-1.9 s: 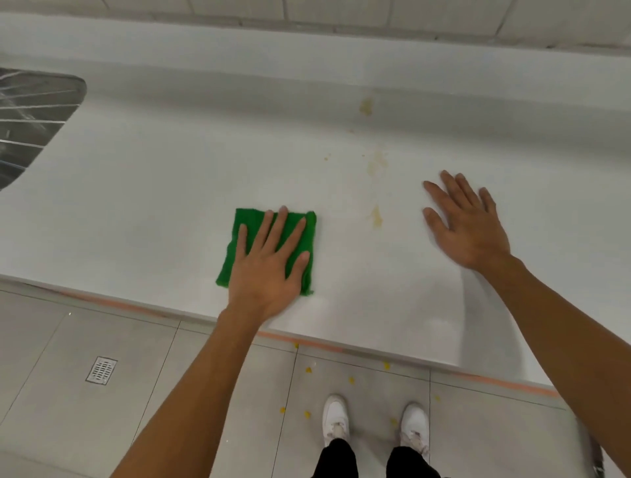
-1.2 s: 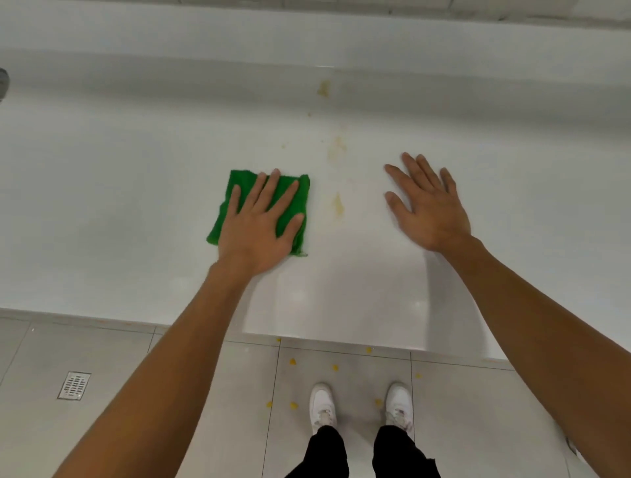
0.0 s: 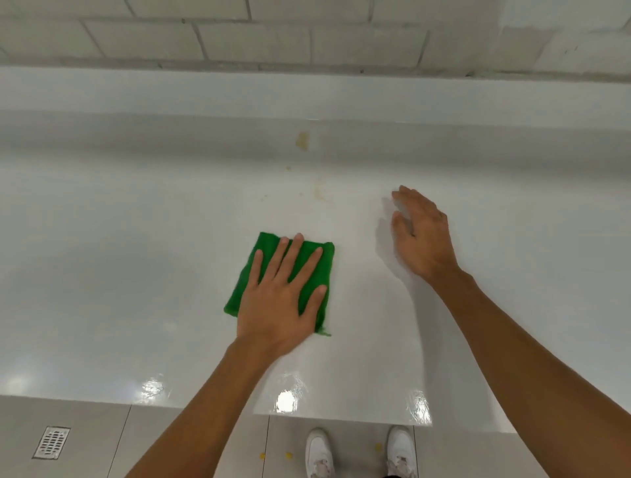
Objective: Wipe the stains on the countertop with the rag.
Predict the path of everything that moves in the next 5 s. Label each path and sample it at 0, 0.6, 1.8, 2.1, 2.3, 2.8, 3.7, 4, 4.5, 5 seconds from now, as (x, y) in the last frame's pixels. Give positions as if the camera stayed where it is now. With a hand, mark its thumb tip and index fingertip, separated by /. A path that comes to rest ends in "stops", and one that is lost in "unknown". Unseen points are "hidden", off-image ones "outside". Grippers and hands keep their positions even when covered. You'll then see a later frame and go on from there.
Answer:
green rag: (282, 282) (296, 290) (275, 218) (267, 241) (253, 212) (266, 216) (294, 185) (299, 212) (307, 178) (302, 191)
left hand: (319, 286)/(312, 249) (331, 296)/(326, 258) (308, 210)/(296, 185) (301, 239)/(292, 208) (286, 203)/(274, 178) (299, 212)/(290, 185) (330, 177)/(317, 156) (326, 207)/(321, 182) (336, 171)/(332, 150) (326, 181)/(302, 162)
right hand: (399, 215)/(397, 193) (392, 199)/(388, 176) (391, 200)/(388, 177) (391, 199)/(388, 176) (391, 199)/(388, 175) (391, 199)/(388, 174) (396, 175)/(390, 162) stops

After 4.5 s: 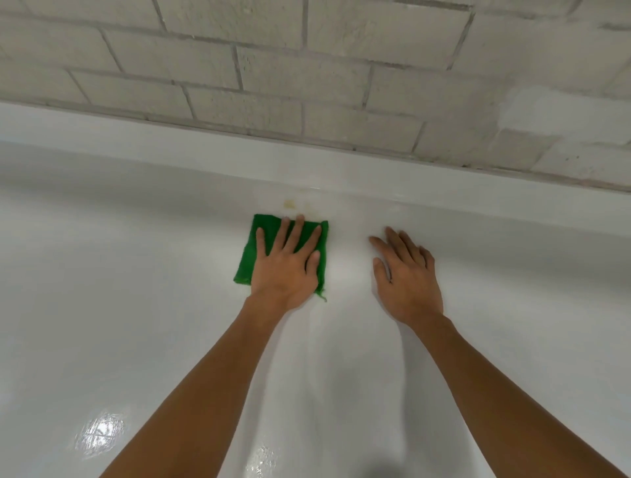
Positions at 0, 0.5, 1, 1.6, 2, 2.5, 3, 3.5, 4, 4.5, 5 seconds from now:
green rag: (283, 253) (274, 268) (261, 224) (283, 232) (273, 227) (269, 229) (278, 214) (304, 233) (353, 231) (290, 224) (348, 261)
left hand: (315, 251)/(314, 225) (302, 262)/(280, 235) (293, 220)/(280, 195) (313, 233)/(305, 205) (303, 225)/(295, 198) (295, 227)/(291, 201) (303, 212)/(281, 188) (317, 239)/(315, 210) (375, 241)/(373, 213) (314, 227)/(305, 199) (363, 276)/(367, 249)
right hand: (381, 261)/(376, 239) (381, 261)/(377, 239) (380, 260)/(375, 237) (380, 261)/(376, 237) (380, 260)/(376, 236) (380, 260)/(376, 236) (380, 261)/(376, 236) (380, 261)/(377, 237) (436, 273)/(441, 253) (445, 275)/(446, 250) (446, 276)/(447, 250)

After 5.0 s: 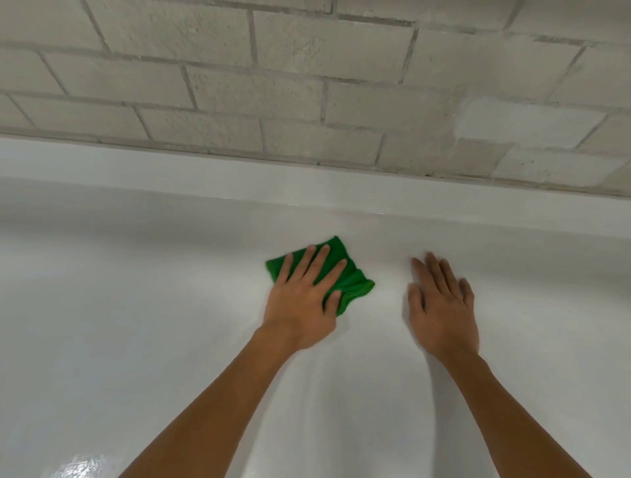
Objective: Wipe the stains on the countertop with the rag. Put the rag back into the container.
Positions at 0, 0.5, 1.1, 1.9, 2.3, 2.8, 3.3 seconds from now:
green rag: (319, 278) (265, 268) (400, 440) outside outside outside outside
left hand: (335, 293)/(338, 264) (294, 276)/(286, 242) outside/(417, 403) outside outside outside outside
right hand: (418, 286)/(418, 259) (411, 299)/(406, 280) (452, 451)/(455, 450) outside unknown

